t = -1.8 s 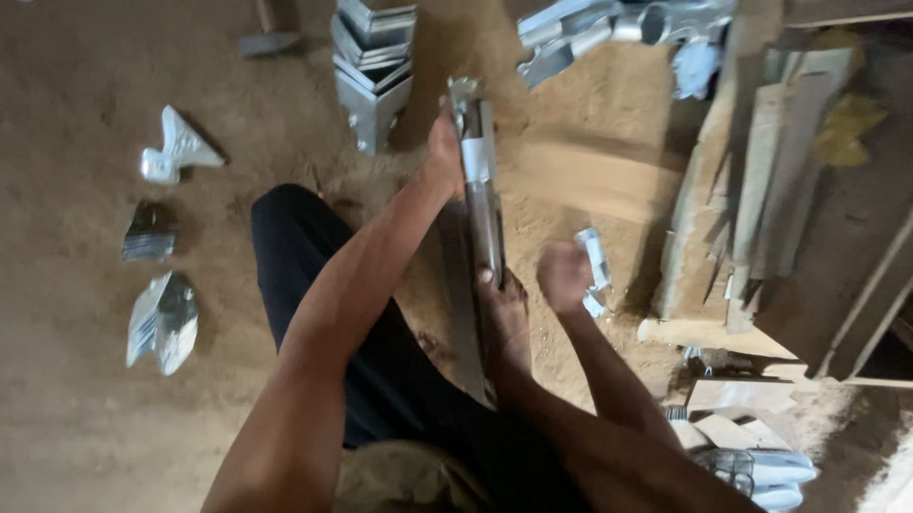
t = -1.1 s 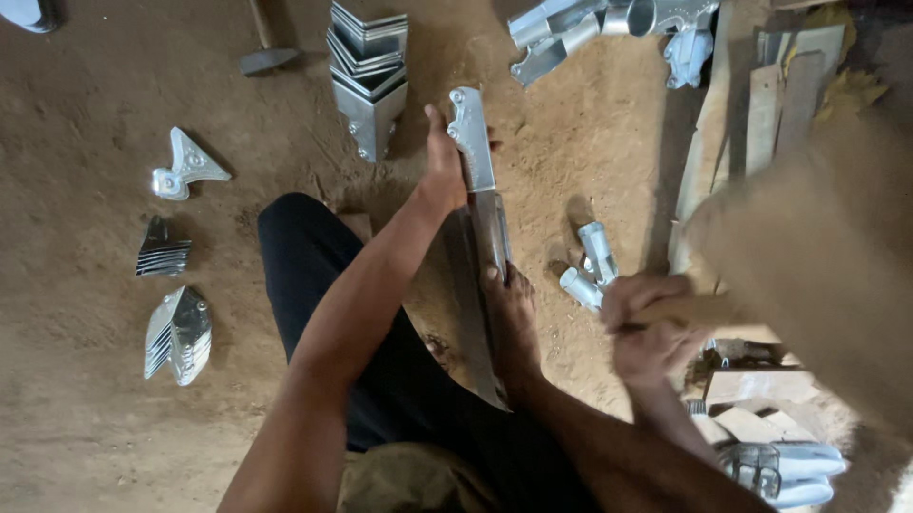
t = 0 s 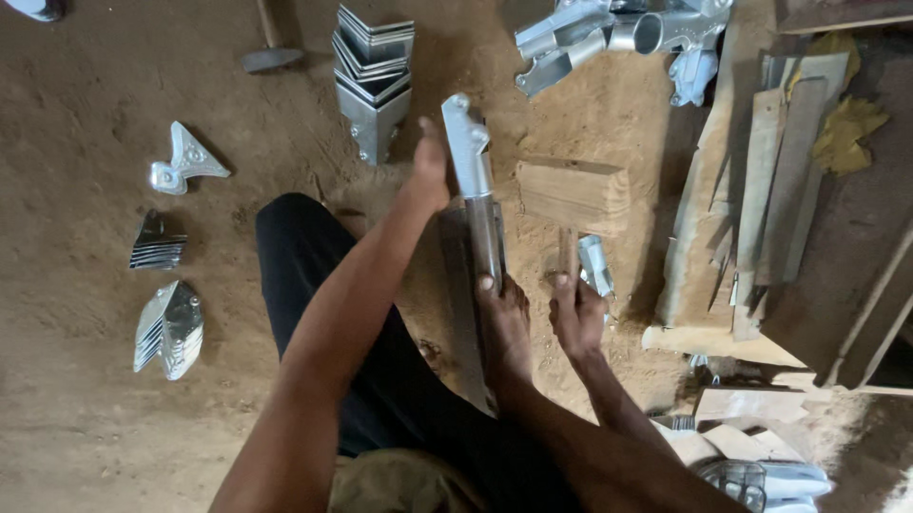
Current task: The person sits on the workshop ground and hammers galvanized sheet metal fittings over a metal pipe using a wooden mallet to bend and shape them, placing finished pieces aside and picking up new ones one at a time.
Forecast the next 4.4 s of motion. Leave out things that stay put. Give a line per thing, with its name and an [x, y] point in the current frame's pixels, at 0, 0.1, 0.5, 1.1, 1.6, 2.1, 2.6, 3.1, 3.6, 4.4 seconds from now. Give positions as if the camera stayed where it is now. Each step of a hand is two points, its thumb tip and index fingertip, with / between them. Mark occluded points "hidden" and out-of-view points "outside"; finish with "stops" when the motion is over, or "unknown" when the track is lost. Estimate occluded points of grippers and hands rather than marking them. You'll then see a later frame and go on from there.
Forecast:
wooden mallet: [572, 195] [598, 190] [848, 393] [547, 162] [542, 217] [556, 198] [561, 173] [574, 177] [680, 250] [532, 122]
galvanized sheet metal fitting: [466, 145] [472, 146] [470, 146] [467, 130] [627, 323] stops
galvanized sheet metal fitting: hidden hidden hidden hidden hidden hidden [359, 161] [464, 203] [473, 188] [455, 179]
stack of bent metal blanks: [372, 117] [372, 117] [372, 117] [372, 117] [372, 117] [358, 114] [362, 121] [364, 138] stops
left hand: [430, 116]/[481, 130] [428, 116]/[496, 131] [439, 117]/[487, 145] [435, 82]/[476, 97] [494, 143]/[424, 89] [383, 138]/[305, 90] [379, 169]/[301, 119] [463, 185]/[424, 131] [410, 95]/[431, 128] [411, 67]/[481, 104]
right hand: [559, 276]/[553, 293] [574, 271]/[566, 287] [649, 292]/[637, 284] [543, 246]/[540, 271] [540, 284]/[542, 307] [553, 277]/[552, 295] [555, 264]/[556, 266] [557, 260]/[562, 273] [577, 256]/[583, 253] [548, 215]/[550, 227]

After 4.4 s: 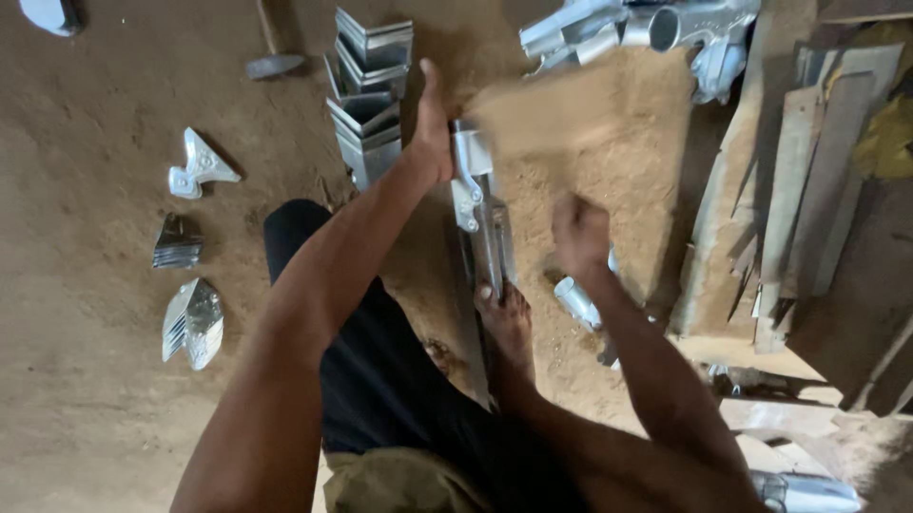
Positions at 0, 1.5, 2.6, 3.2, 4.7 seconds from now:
wooden mallet: [549, 114] [623, 183] [575, 174] [595, 180] [824, 185]
galvanized sheet metal fitting: [469, 174] [481, 149] [465, 144] [461, 161] [462, 160]
left hand: [422, 60]/[497, 94] [445, 94]/[447, 104] [441, 103]/[496, 125] [427, 109]/[489, 118] [446, 105]/[517, 127]
right hand: [564, 211]/[566, 224] [606, 258]/[594, 286] [608, 253]/[578, 246] [586, 248]/[580, 275] [680, 284]/[648, 298]

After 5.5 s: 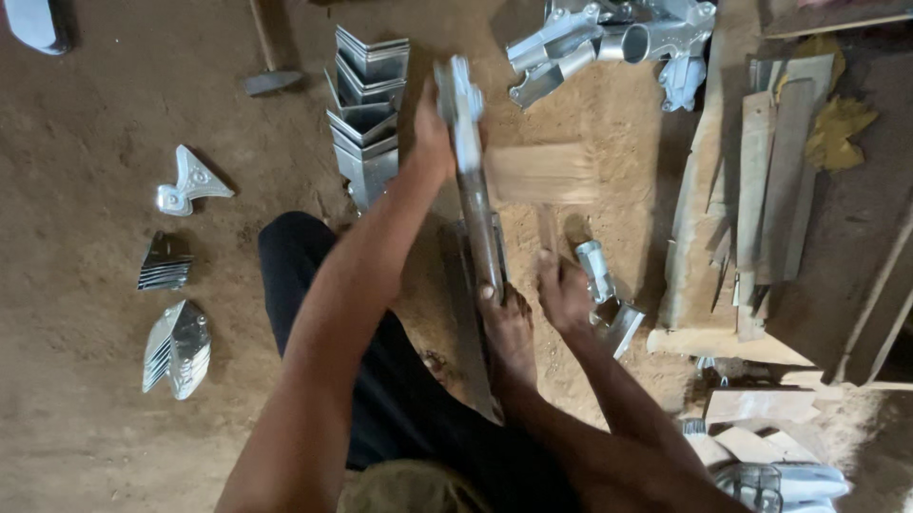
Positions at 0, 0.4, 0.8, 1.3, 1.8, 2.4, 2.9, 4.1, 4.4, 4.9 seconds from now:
wooden mallet: [542, 174] [548, 231] [564, 214] [766, 300] [643, 240] [715, 182] [545, 125] [625, 194] [707, 343] [654, 193]
galvanized sheet metal fitting: [461, 114] [641, 416] stops
galvanized sheet metal fitting: hidden hidden [370, 186] [475, 202] [465, 193] [461, 186] [468, 174] [470, 146] [471, 155] [466, 165]
left hand: [423, 74]/[466, 87] [495, 174]/[462, 122] [396, 183]/[325, 135] [412, 111]/[439, 134] [403, 97]/[442, 122] [412, 86]/[485, 119] [411, 85]/[478, 103] [420, 118]/[422, 131] [414, 124]/[434, 153] [426, 126]/[485, 145]
right hand: [540, 254]/[538, 281] [546, 294]/[543, 322] [554, 289]/[565, 299] [635, 293]/[620, 286] [561, 240]/[559, 249] [568, 204]/[560, 224] [572, 198]/[550, 225] [606, 280]/[599, 290] [612, 298]/[593, 302] [613, 279]/[590, 285]

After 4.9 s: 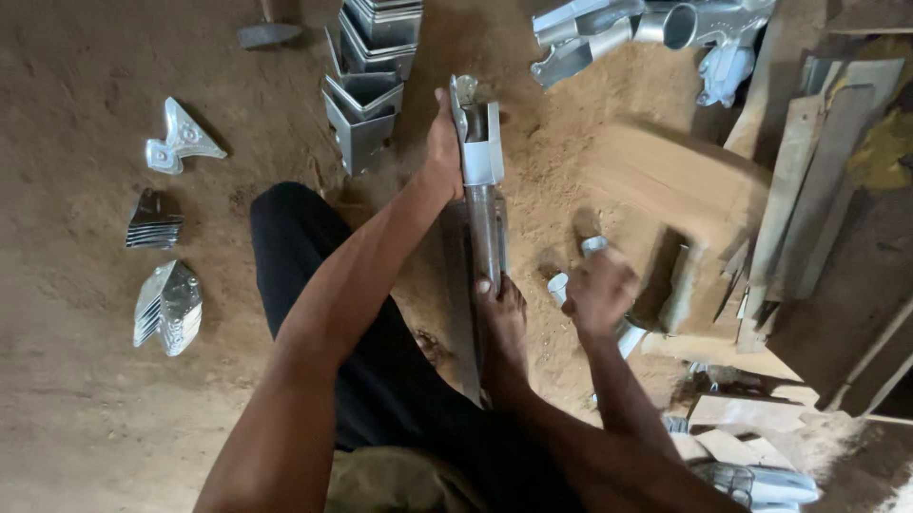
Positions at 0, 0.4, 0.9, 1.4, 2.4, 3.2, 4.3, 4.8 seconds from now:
wooden mallet: [673, 182] [775, 251] [599, 172] [616, 158] [881, 307] [564, 157] [639, 111] [662, 107]
galvanized sheet metal fitting: [478, 135] [478, 134] [478, 132] [478, 125] [481, 129] [478, 80] hidden hidden
left hand: [439, 89]/[500, 115] [444, 85]/[504, 121] [423, 93]/[492, 109] [458, 86]/[484, 95] [445, 85]/[502, 120] [458, 4]/[492, 28] [499, 130]/[473, 110] [415, 70]/[443, 102]
right hand: [618, 268]/[593, 271] [615, 263]/[589, 267] [584, 252]/[575, 274] [623, 278]/[590, 264] [699, 311]/[669, 308] [543, 234]/[545, 254] [620, 240]/[614, 245] [600, 206]/[587, 214]

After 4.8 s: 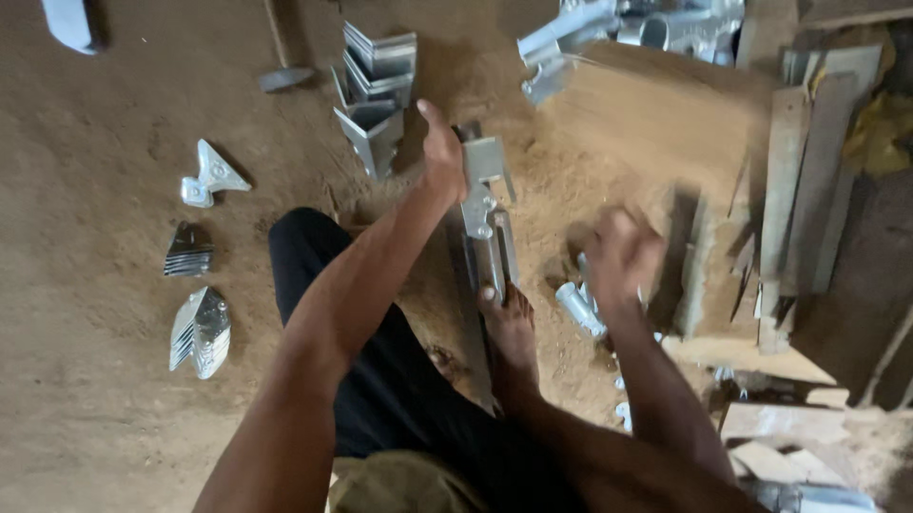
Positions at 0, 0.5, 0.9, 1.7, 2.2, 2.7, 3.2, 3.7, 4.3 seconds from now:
wooden mallet: [656, 117] [612, 167] [571, 109] [633, 198] [723, 207] [772, 276] [617, 166] [603, 186] [612, 158]
galvanized sheet metal fitting: [484, 182] [477, 177] [481, 168] [474, 157] [486, 151] [481, 151] [475, 151] [474, 162] [475, 154]
left hand: [421, 104]/[450, 132] [438, 96]/[507, 126] [458, 84]/[520, 114] [498, 234]/[507, 165] [441, 118]/[443, 128] [436, 122]/[472, 142] [450, 118]/[508, 132] [451, 122]/[487, 138] [454, 116]/[489, 125]
right hand: [605, 215]/[594, 225] [572, 212]/[571, 225] [576, 208]/[568, 218] [614, 264]/[600, 295] [655, 303]/[643, 312] [637, 300]/[621, 299] [621, 256]/[590, 261] [585, 243]/[578, 271] [597, 280]/[597, 277]

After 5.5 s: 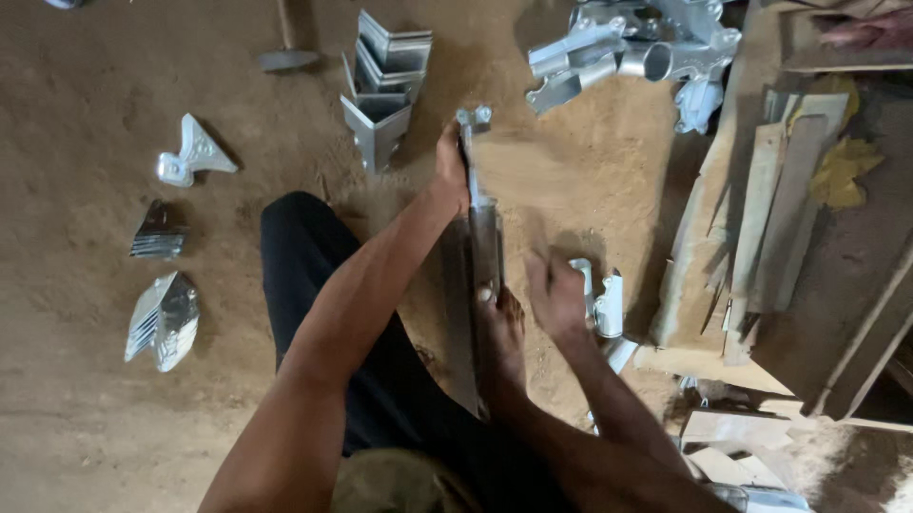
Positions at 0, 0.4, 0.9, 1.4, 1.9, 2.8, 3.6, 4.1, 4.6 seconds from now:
wooden mallet: [525, 174] [533, 172] [546, 220] [557, 204] [563, 203] [535, 130] [701, 152] [557, 132] [602, 223]
galvanized sheet metal fitting: [474, 154] [475, 148] [646, 414] stops
galvanized sheet metal fitting: hidden hidden hidden [368, 156] [361, 160] [466, 190] [468, 181] [474, 172] [467, 149]
stack of bent metal blanks: [377, 131] [377, 131] [377, 131] [357, 141] [358, 145] [362, 162] stops
left hand: [450, 114]/[495, 143] [451, 92]/[489, 107] [474, 148]/[430, 91] [377, 151]/[294, 106] [377, 151]/[300, 94] [415, 94]/[426, 131] [428, 80]/[505, 124] [432, 85]/[494, 110] [477, 197]/[501, 145]
right hand: [564, 283]/[559, 276] [538, 261]/[545, 266] [539, 286]/[542, 304] [551, 275]/[550, 295] [557, 279]/[556, 299] [559, 233]/[556, 237] [595, 228]/[565, 229] [567, 210]/[550, 239] [588, 285]/[573, 317]

